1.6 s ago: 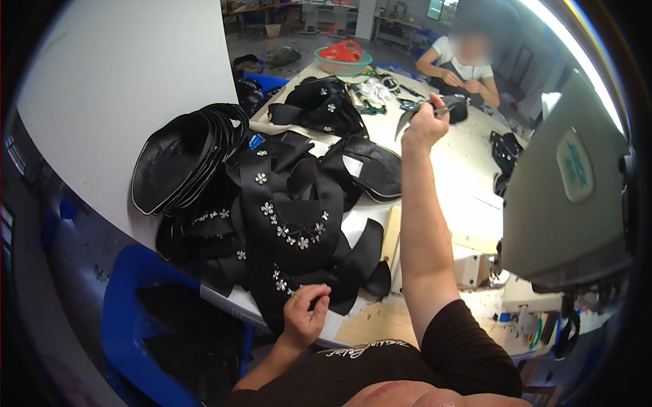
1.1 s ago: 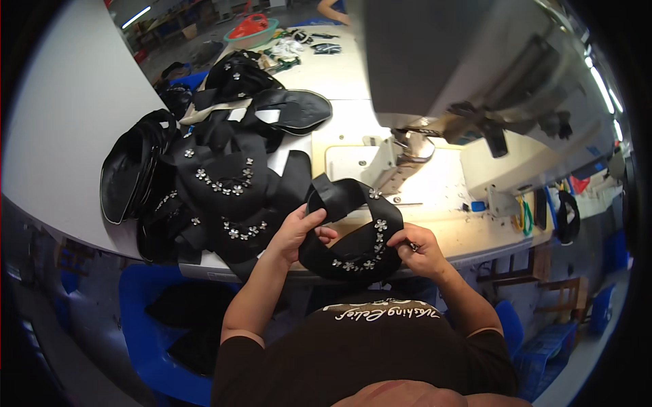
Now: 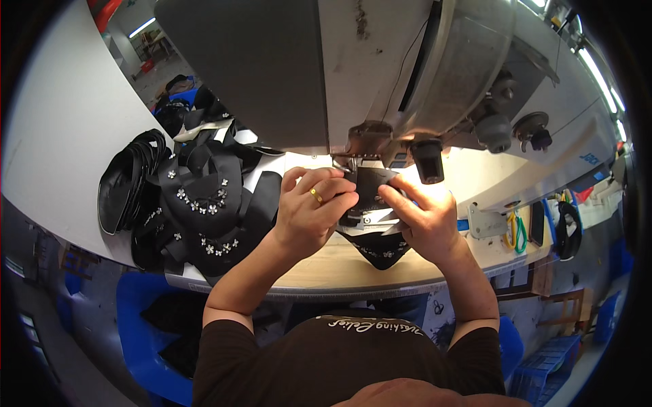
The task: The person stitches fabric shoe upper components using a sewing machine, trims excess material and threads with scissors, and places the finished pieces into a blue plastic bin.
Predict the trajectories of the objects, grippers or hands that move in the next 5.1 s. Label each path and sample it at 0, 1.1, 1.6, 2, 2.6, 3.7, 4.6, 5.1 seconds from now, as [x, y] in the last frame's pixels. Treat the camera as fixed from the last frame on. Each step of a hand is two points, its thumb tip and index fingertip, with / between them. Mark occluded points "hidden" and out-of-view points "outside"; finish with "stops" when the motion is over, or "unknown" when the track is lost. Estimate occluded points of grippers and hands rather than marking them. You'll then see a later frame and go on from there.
metal scissors: [383, 219] [389, 213] [392, 204] [389, 189] [393, 180] [370, 208] [371, 225] [374, 227]
black shoe upper with flower studs: [373, 222] [373, 212] [374, 208] [375, 207] [370, 210] [341, 192] [350, 191] [361, 188]
left hand: [341, 207]/[352, 200] [334, 210]/[356, 196] [341, 202]/[354, 194] [345, 192]/[354, 184] [324, 140]/[325, 132] [327, 161]/[329, 157] [340, 209]/[335, 191] [336, 207]/[351, 202]
right hand: [395, 208]/[385, 190] [400, 200]/[383, 178] [402, 187]/[389, 168] [401, 178]/[392, 167] [395, 169]/[395, 169] [370, 193]/[365, 166] [377, 210]/[369, 187] [381, 206]/[373, 188]

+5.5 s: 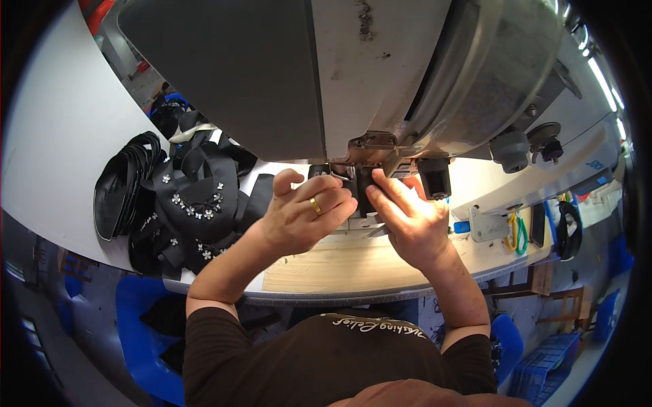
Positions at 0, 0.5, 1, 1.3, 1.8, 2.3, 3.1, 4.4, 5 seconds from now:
metal scissors: [379, 229] [382, 218] [381, 205] [391, 189] [433, 195] [417, 238] [339, 234] [255, 293] [380, 240]
black shoe upper with flower studs: [359, 189] [361, 182] [360, 177] [350, 169] [296, 151] [310, 125] [253, 141] stops
black shoe upper with flower studs: [196, 198] [196, 198] [196, 198] [196, 198] [196, 198] [196, 198] [209, 195] [273, 221] [338, 239]
left hand: [337, 213]/[350, 206] [335, 205]/[348, 195] [334, 191]/[342, 186] [327, 170]/[328, 169] [273, 118]/[275, 113] [262, 99]/[262, 100] [185, 186]/[177, 180] [225, 205]/[245, 194] [323, 254]/[336, 220]
right hand: [383, 210]/[373, 190] [392, 199]/[380, 183] [394, 187]/[379, 170] [401, 178]/[399, 177] [428, 190]/[423, 176] [417, 237]/[412, 226] [330, 235]/[321, 222] [277, 252]/[268, 242] [355, 240]/[352, 230]

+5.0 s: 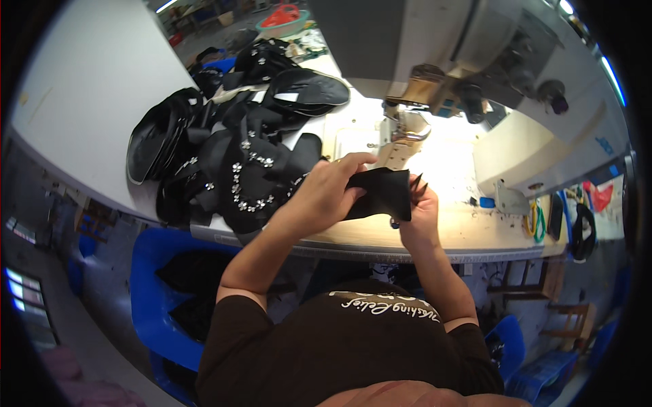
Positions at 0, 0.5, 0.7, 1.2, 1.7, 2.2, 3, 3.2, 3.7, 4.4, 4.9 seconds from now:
metal scissors: [417, 189] [439, 201] [440, 205] [452, 214] [443, 221] [442, 219] [419, 158] [414, 160] [404, 163] [409, 161] [418, 177]
black shoe upper with flower studs: [372, 195] [393, 216] [397, 224] [393, 219] [392, 220] [394, 211] [360, 160] [356, 158] [351, 161] [354, 156] [315, 151]
left hand: [362, 198]/[378, 166] [384, 187]/[384, 181] [404, 203]/[396, 187] [410, 210]/[413, 182] [409, 201]/[412, 190] [409, 187]/[415, 182] [384, 128]/[389, 118] [383, 129]/[388, 119] [382, 125]/[386, 117] [368, 149]/[386, 141] [373, 137]/[387, 128]
right hand: [393, 188]/[391, 179] [411, 197]/[412, 191] [419, 193]/[416, 189] [432, 206]/[420, 200] [423, 212]/[416, 206] [424, 204]/[417, 196] [396, 151]/[390, 164] [391, 152]/[386, 161] [383, 154]/[381, 169] [389, 149]/[382, 157] [403, 171]/[392, 170]

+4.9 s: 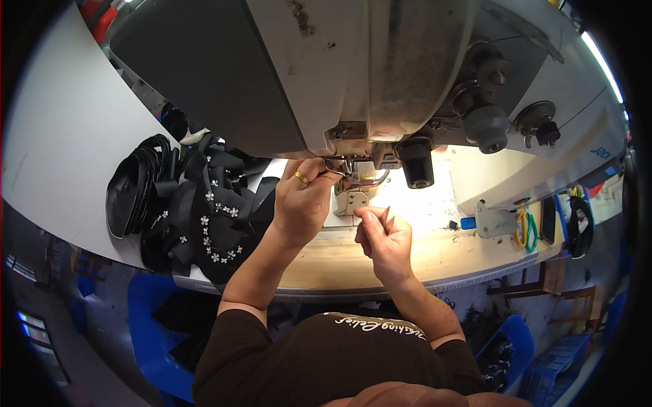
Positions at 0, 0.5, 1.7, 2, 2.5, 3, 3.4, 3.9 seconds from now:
metal scissors: [384, 218] [411, 231] [417, 223] [419, 224] [420, 228] [420, 228] [265, 193] [335, 49]
black shoe upper with flower studs: [275, 198] [304, 221] [302, 108] [294, 115] [287, 113] [275, 119] stops
left hand: [329, 181]/[342, 172] [318, 183]/[326, 164] [282, 33]/[278, 30] [243, 105]/[241, 104] [229, 122]/[228, 120] [219, 120]/[220, 117] [282, 186]/[281, 179] [287, 196]/[285, 190]
right hand: [366, 214]/[354, 213] [398, 226]/[390, 226] [406, 225]/[401, 223] [408, 224]/[404, 223] [407, 228]/[404, 227] [407, 227]/[403, 229] [248, 182]/[249, 184] [335, 59]/[336, 59]

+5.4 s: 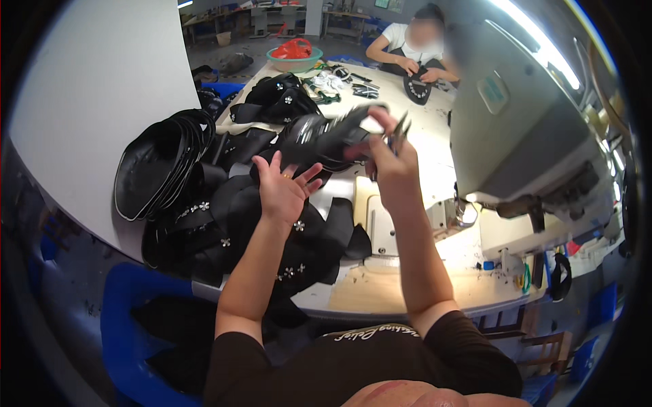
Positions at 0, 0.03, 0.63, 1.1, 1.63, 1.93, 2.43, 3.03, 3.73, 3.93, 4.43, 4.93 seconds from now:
metal scissors: [397, 135] [401, 156] [439, 285] [435, 252] [472, 267] [472, 263] [473, 262] [473, 252] [468, 236] [467, 236] [465, 227] [457, 256]
black shoe upper with flower studs: [331, 135] [321, 162] [373, 275] [418, 293] [474, 242] [474, 238] [475, 239] [473, 238] [469, 246] [468, 247] [443, 247] [449, 235]
left hand: [264, 155]/[290, 149] [259, 154]/[293, 149] [380, 228]/[362, 208] [410, 258]/[420, 251] [446, 244]/[458, 241] [446, 237]/[456, 236] [445, 242]/[459, 237] [437, 244]/[454, 241] [442, 230]/[455, 224] [442, 228]/[453, 222] [408, 184]/[413, 175] [432, 208]/[424, 205]
right hand: [376, 129]/[373, 107] [380, 156]/[373, 131] [427, 285]/[422, 284] [432, 264]/[440, 247] [475, 251]/[476, 234] [474, 245]/[474, 230] [475, 245]/[475, 230] [476, 235]/[478, 219] [471, 229]/[474, 217] [468, 229]/[474, 218] [466, 222]/[471, 213] [457, 239]/[465, 219]

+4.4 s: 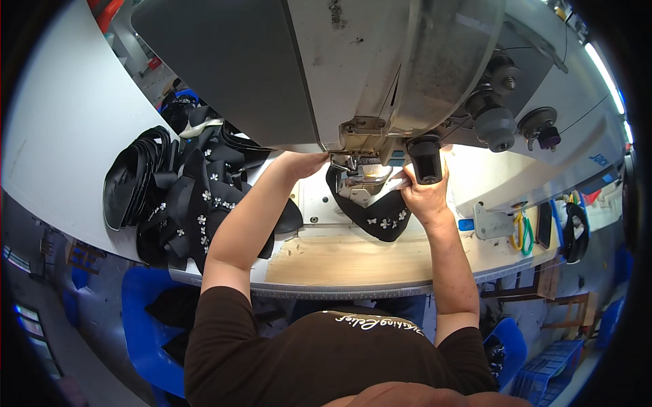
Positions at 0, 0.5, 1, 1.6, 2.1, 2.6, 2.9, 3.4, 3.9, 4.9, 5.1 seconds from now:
metal scissors: [399, 181] [373, 218] [368, 216] [336, 242] [384, 209] [385, 227] [387, 227] [391, 212] [391, 211] [388, 206] [388, 206]
black shoe upper with flower studs: [371, 209] [342, 195] [340, 194] [350, 189] [369, 182] [368, 186] [369, 184] [369, 178] stops
left hand: [336, 145]/[342, 134] [331, 167]/[325, 165] [319, 156]/[320, 165] [327, 171]/[327, 163] [346, 207]/[356, 199] [343, 207]/[354, 202] [342, 209]/[357, 200] [342, 202]/[355, 189] [339, 196]/[353, 185] [339, 191]/[353, 182] [338, 189]/[353, 181]
right hand: [402, 174]/[400, 163] [378, 198]/[369, 172] [382, 205]/[370, 171] [339, 222]/[340, 199] [393, 195]/[384, 176] [392, 205]/[380, 183] [392, 204]/[383, 189] [401, 195]/[388, 175] [398, 192]/[389, 174] [399, 186]/[385, 168] [398, 183]/[385, 166]

